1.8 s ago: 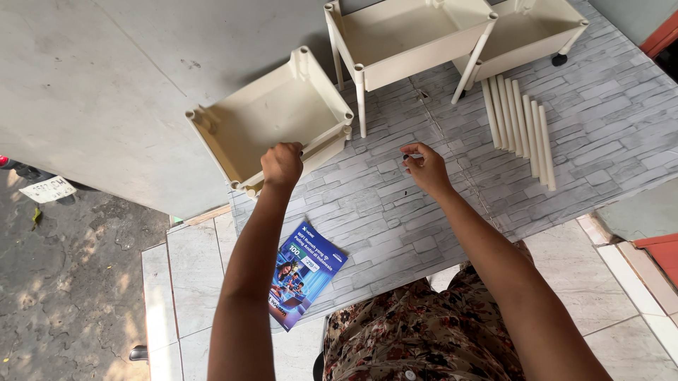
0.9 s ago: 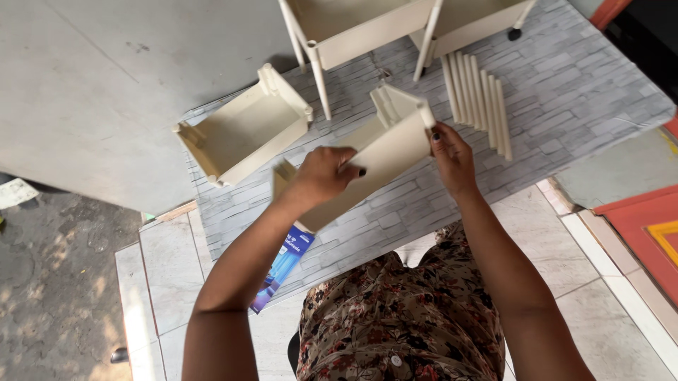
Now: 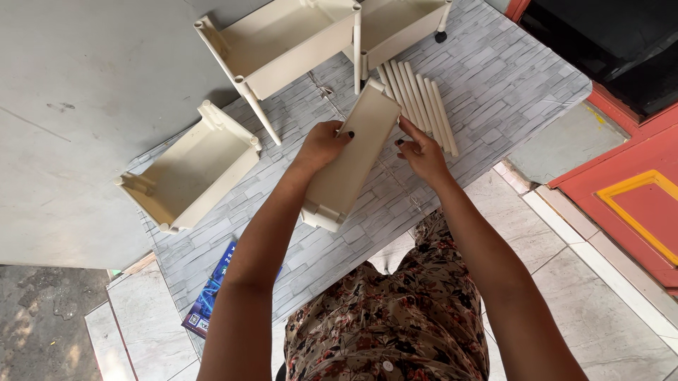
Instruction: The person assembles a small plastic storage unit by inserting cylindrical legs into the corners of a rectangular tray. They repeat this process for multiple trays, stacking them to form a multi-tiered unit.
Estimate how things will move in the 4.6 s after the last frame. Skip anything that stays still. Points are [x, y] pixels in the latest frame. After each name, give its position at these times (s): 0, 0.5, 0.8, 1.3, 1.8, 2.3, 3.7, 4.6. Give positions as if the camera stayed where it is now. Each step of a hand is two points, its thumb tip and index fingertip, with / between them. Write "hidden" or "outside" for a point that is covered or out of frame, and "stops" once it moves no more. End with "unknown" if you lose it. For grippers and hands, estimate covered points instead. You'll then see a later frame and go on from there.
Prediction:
cream rectangular plastic tray: [352, 155] [358, 154] [354, 151] [358, 147] [355, 150] [352, 149] [339, 151] [339, 151]
cream plastic leg tube: [445, 119] [445, 119] [445, 119] [448, 116] [446, 117] [426, 138] [372, 190] [367, 185]
left hand: [349, 135]/[348, 130] [336, 165]/[331, 151] [325, 157]/[327, 145] [329, 159]/[329, 145] [327, 160]/[327, 148] [330, 156]/[321, 129] [332, 170]/[328, 161] [318, 158]/[320, 162]
right hand: [403, 144]/[402, 116] [403, 162]/[397, 141] [433, 169]/[429, 161] [453, 162]/[462, 142] [454, 156]/[458, 150] [439, 191]/[436, 183] [433, 195]/[426, 218] [405, 206]/[411, 198]

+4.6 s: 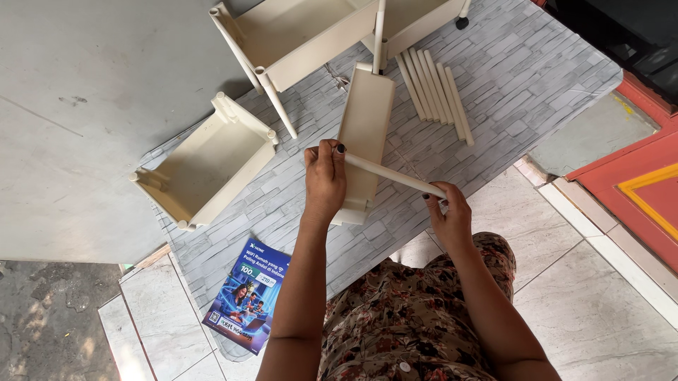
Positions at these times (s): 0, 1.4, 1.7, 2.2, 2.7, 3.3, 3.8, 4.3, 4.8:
cream rectangular plastic tray: [363, 140] [363, 140] [346, 142] stops
cream plastic leg tube: [392, 175] [390, 192] [385, 205] [384, 212] [385, 212] [389, 211] [386, 207] stops
left hand: [342, 147]/[343, 151] [291, 173]/[315, 170] [310, 182]/[328, 184] [310, 179]/[328, 181] [314, 180]/[332, 183] [326, 178]/[338, 201] [322, 177]/[336, 199] [325, 177]/[337, 200] [325, 176]/[338, 194]
right hand: [426, 196]/[433, 189] [432, 212]/[426, 194] [434, 219]/[426, 202] [431, 226]/[423, 210] [429, 226]/[423, 210] [431, 223]/[425, 208] [425, 218]/[420, 201] [431, 215]/[416, 200] [426, 215]/[415, 201]

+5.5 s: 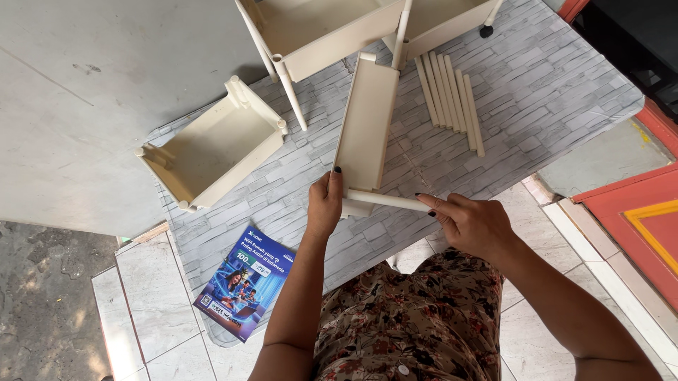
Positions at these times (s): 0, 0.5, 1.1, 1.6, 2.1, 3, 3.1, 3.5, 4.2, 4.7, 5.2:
cream rectangular plastic tray: [367, 132] [365, 133] [365, 132] [369, 133] [385, 118] [371, 120] [369, 123] [373, 121] [392, 118] [392, 121] [384, 120]
cream plastic leg tube: [395, 201] [395, 200] [393, 201] [394, 203] [405, 205] [393, 196] [393, 197] [397, 196] [435, 190] [428, 193] [424, 196]
left hand: [337, 169]/[348, 188] [335, 168]/[345, 190] [335, 170]/[345, 190] [336, 169]/[347, 189] [351, 175]/[359, 178] [355, 196]/[359, 190] [355, 198]/[357, 194] [365, 198]/[351, 177] [418, 162]/[405, 134] [402, 156]/[399, 141] [400, 167]/[392, 143]
right hand: [439, 214]/[422, 196] [430, 215]/[420, 195] [445, 214]/[421, 199] [435, 221]/[420, 206] [446, 222]/[432, 205] [427, 201]/[416, 192] [427, 202]/[416, 193] [425, 202]/[416, 190] [478, 163]/[491, 154] [482, 157]/[486, 152] [477, 172]/[477, 165]

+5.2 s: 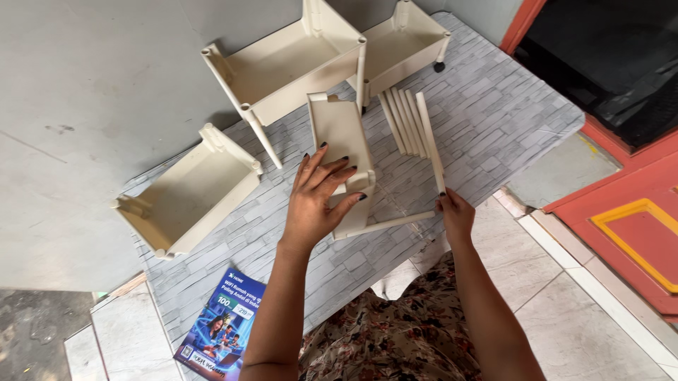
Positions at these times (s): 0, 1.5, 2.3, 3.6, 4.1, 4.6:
cream rectangular plastic tray: [343, 157] [347, 161] [345, 161] [339, 173] stops
cream plastic leg tube: [392, 223] [383, 228] [392, 224] [390, 251] stops
cream plastic leg tube: [431, 144] [381, 208] [402, 198] [381, 211] [383, 215] [380, 210]
left hand: [363, 198]/[353, 176] [333, 178]/[348, 183] [333, 176]/[348, 178] [315, 183]/[327, 204] [315, 190]/[321, 211] [315, 188]/[322, 208]
right hand: [443, 195]/[442, 188] [420, 224]/[414, 216] [442, 215]/[440, 202] [452, 209]/[435, 204] [445, 231]/[428, 212] [440, 218]/[425, 199]

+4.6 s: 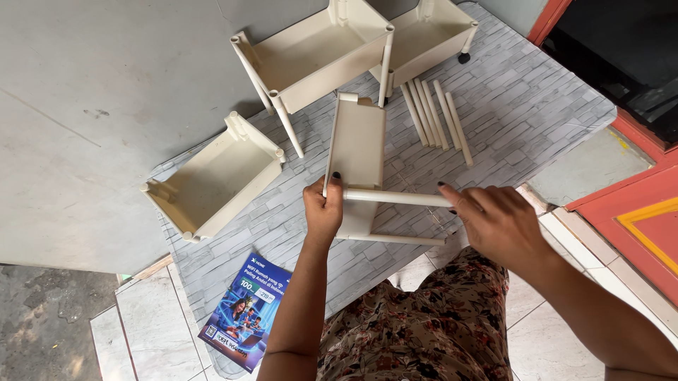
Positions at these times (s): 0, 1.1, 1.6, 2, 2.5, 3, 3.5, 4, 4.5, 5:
cream rectangular plastic tray: [356, 161] [361, 164] [362, 161] [363, 160] [363, 162] [361, 159] [364, 161] [362, 161] [367, 147] [374, 152]
cream plastic leg tube: [406, 239] [407, 244] [405, 242] [404, 243] [406, 244] [405, 242] [407, 244] [407, 244] [407, 224] [426, 168]
cream plastic leg tube: [403, 198] [402, 204] [401, 202] [403, 205] [404, 207] [403, 200] [405, 203] [405, 201] [413, 195] [408, 223]
left hand: [337, 175]/[342, 196] [338, 178]/[343, 196] [353, 173]/[353, 187] [354, 178]/[353, 186] [354, 180]/[354, 187] [352, 177]/[353, 182] [354, 180]/[355, 191] [355, 178]/[356, 183] [357, 169]/[363, 155] [364, 209]/[366, 201]
right hand: [462, 210]/[447, 190] [452, 221]/[434, 200] [444, 219]/[434, 197] [449, 220]/[435, 200] [446, 224]/[433, 207] [462, 216]/[442, 201] [464, 214]/[441, 200] [456, 215]/[438, 199] [467, 216]/[450, 188] [449, 234]/[436, 221]

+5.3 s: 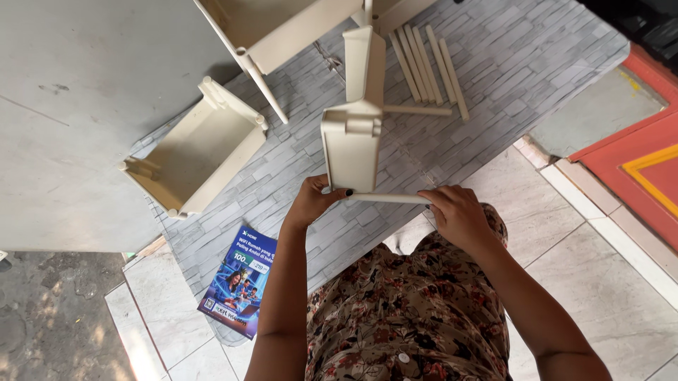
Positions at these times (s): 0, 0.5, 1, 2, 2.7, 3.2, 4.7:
cream plastic leg tube: [416, 110] [412, 100] [412, 99] [419, 93] [416, 86] [410, 90] [413, 99]
cream plastic leg tube: [394, 198] [391, 205] [391, 205] [413, 203] [412, 200] [410, 201] [408, 207]
cream plastic leg tube: [453, 79] [453, 79] [453, 79] [453, 79] [458, 69] [459, 78] [391, 159]
left hand: [349, 193]/[351, 186] [349, 206]/[349, 200] [352, 211]/[347, 202] [402, 147]/[393, 120] [396, 143]/[389, 128] [392, 142]/[386, 124] [341, 118]/[357, 127]
right hand: [431, 206]/[421, 194] [424, 210]/[416, 199] [422, 211]/[416, 201] [461, 139]/[470, 138] [464, 115]/[473, 115] [474, 125]/[473, 128] [431, 193]/[428, 185]

